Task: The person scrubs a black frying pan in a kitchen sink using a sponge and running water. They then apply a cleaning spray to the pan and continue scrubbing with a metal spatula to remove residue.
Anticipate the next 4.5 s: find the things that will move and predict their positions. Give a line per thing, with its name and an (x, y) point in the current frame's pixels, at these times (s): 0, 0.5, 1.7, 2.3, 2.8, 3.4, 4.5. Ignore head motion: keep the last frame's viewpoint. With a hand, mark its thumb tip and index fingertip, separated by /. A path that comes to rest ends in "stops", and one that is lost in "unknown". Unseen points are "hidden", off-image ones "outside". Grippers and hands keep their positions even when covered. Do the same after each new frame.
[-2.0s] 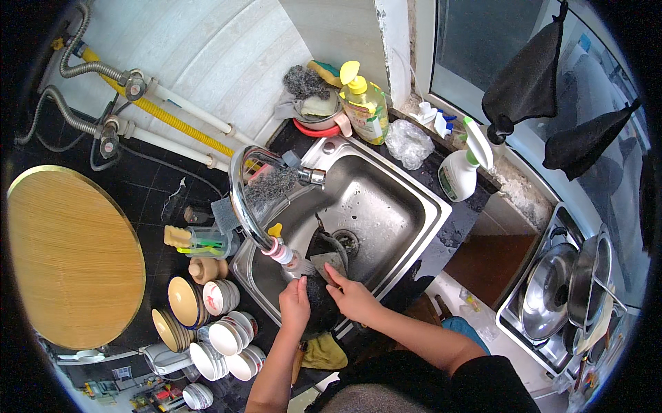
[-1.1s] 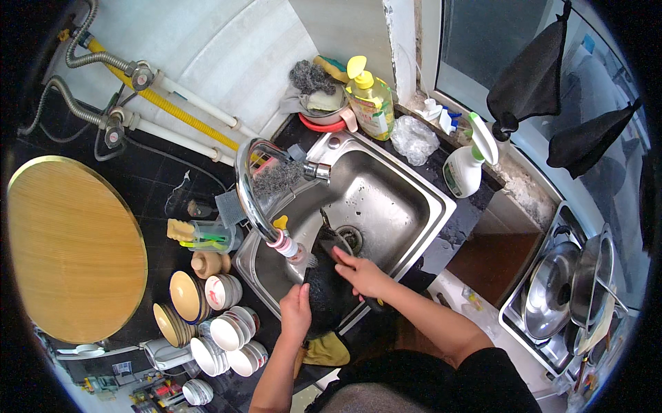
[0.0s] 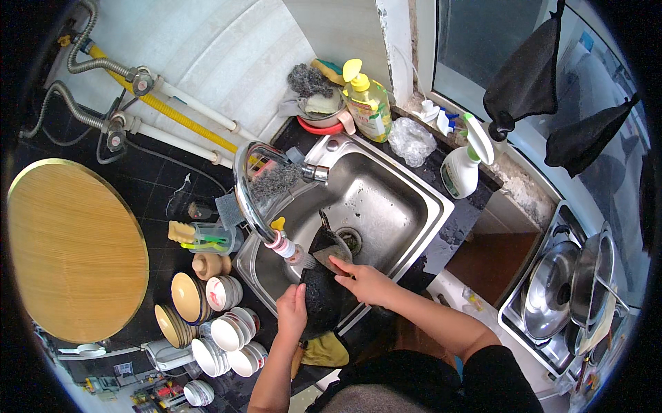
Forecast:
metal scraper with black and yellow handle: (332, 258) (338, 248) (319, 268) (344, 246) (333, 260) (334, 251) (331, 262)
left hand: (302, 285)/(299, 298) (297, 298)/(294, 310) (308, 293)/(302, 307) (308, 292)/(304, 304) (300, 286)/(297, 299) (305, 287)/(301, 300) (306, 279)/(302, 293)
right hand: (337, 278)/(333, 255) (339, 273)/(337, 249) (332, 285)/(322, 260) (348, 268)/(343, 242) (342, 279)/(333, 255) (336, 278)/(328, 253) (344, 278)/(341, 248)

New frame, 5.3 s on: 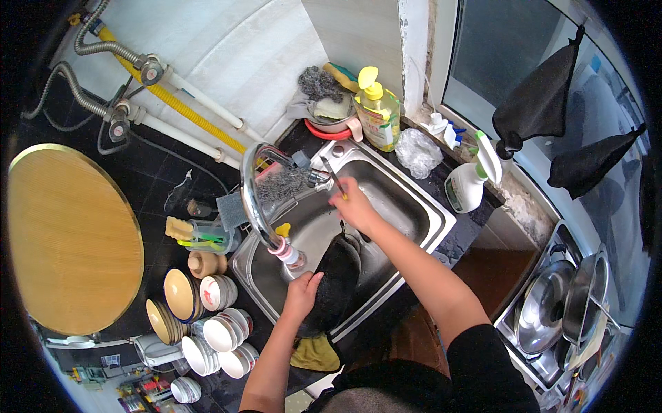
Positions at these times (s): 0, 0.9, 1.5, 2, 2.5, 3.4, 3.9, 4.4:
black frying pan: (333, 285) (339, 284) (327, 282) (325, 282) (320, 281) stops
metal scraper with black and yellow handle: (334, 179) (348, 252) (345, 242) (345, 242) (335, 242) (336, 244) (331, 253) (330, 252)
left hand: (321, 274)/(313, 285) (321, 271)/(316, 278) (309, 267)/(305, 271) (308, 269)/(305, 267) (302, 265)/(300, 267) stops
right hand: (335, 199)/(341, 184) (351, 267)/(350, 254) (345, 255)/(344, 244) (346, 251)/(347, 240) (337, 255)/(337, 244) (338, 256)/(338, 244) (337, 268)/(335, 252) (330, 268)/(332, 251)

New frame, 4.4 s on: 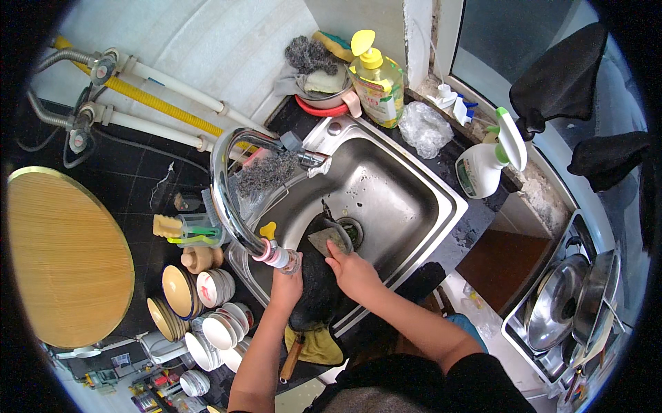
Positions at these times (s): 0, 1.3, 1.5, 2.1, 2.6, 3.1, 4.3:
black frying pan: (318, 279) (327, 280) (322, 277) (320, 275) (321, 275) (325, 275) (349, 294)
metal scraper with black and yellow handle: (328, 243) (341, 242) (342, 232) (339, 225) (340, 224) (339, 218) (416, 198)
left hand: (297, 260)/(299, 258) (309, 260)/(307, 265) (304, 259)/(302, 263) (298, 265)/(299, 262) (305, 262)/(302, 267) (307, 262)/(306, 264) (334, 285)/(326, 290)
right hand: (329, 261)/(331, 241) (344, 263)/(343, 244) (347, 242)/(345, 235) (339, 232)/(343, 224) (340, 232)/(343, 224) (338, 228)/(340, 219) (410, 218)/(410, 218)

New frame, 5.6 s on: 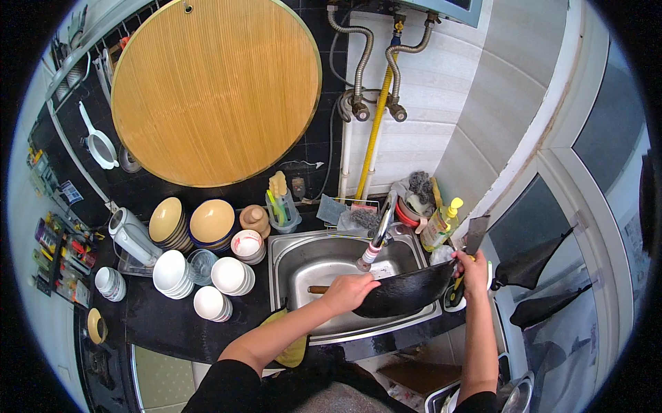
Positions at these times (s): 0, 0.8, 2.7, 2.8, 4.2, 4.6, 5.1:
black frying pan: (401, 293) (360, 296) (362, 306) (362, 306) (353, 302) (354, 304) (352, 295)
metal scraper with black and yellow handle: (475, 237) (420, 270) (434, 314) (433, 313) (401, 278) (401, 268) (400, 255)
left hand: (377, 287)/(366, 287) (323, 308)/(323, 304) (390, 330)/(375, 330) (389, 328)/(374, 329) (348, 272)/(333, 287) (344, 273)/(333, 288) (341, 261)/(334, 276)
right hand: (458, 252)/(461, 244) (405, 285)/(409, 273) (425, 323)/(425, 323) (426, 322)/(425, 321) (399, 296)/(409, 291) (401, 285)/(411, 278) (401, 273)/(408, 263)

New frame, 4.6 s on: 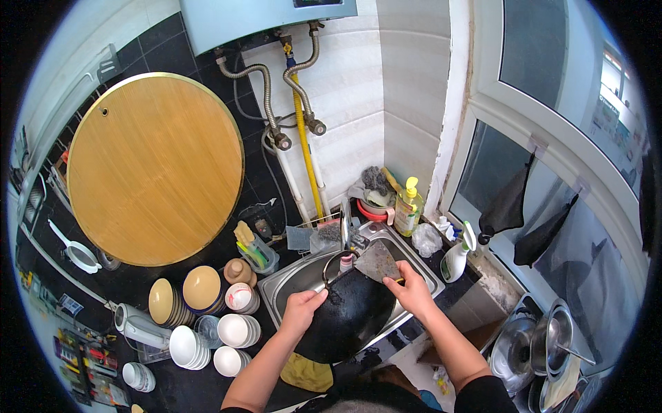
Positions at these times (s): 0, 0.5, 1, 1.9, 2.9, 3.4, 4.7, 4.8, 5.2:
black frying pan: (346, 314) (343, 306) (340, 302) (347, 299) (347, 301) (338, 303) (329, 305) (334, 310) (333, 308)
metal scraper with black and yellow handle: (379, 264) (373, 253) (361, 244) (370, 244) (355, 243) (377, 269) (356, 280) (363, 277) (371, 282)
left hand: (325, 290)/(322, 307) (320, 280)/(320, 296) (321, 275)/(315, 289) (326, 263)/(319, 275) (328, 267)/(318, 280) (316, 266)/(310, 277) (307, 279)/(302, 288) stops
right hand: (385, 280)/(393, 269) (380, 268)/(384, 256) (367, 259)/(368, 245) (379, 257)/(387, 246) (366, 251)/(378, 242) (378, 290)/(390, 249) (357, 297)/(360, 272) (360, 293)/(363, 271) (377, 298)/(376, 279)

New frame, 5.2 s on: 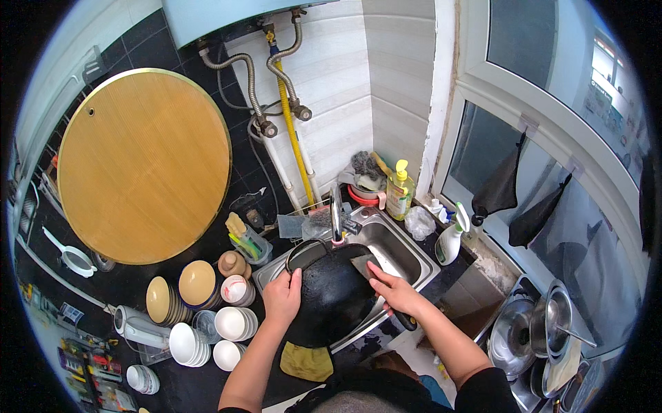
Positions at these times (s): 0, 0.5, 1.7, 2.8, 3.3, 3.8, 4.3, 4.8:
black frying pan: (329, 295) (334, 299) (334, 296) (329, 297) (333, 304) (331, 303) (350, 315) (346, 309)
metal scraper with black and yellow handle: (366, 267) (374, 261) (376, 257) (348, 267) (344, 274) (336, 273) (338, 251) (366, 284)
left hand: (299, 272)/(297, 276) (303, 274)/(299, 281) (305, 272)/(297, 284) (300, 280)/(295, 296) (314, 278)/(308, 293) (310, 280)/(305, 293) (342, 291)/(334, 301) (340, 289)/(330, 301)
right hand: (373, 283)/(371, 263) (375, 273)/(376, 256) (373, 272)/(374, 254) (353, 292)/(348, 269) (349, 298)/(345, 275) (342, 295)/(339, 272) (344, 276)/(341, 249) (371, 303)/(370, 281)

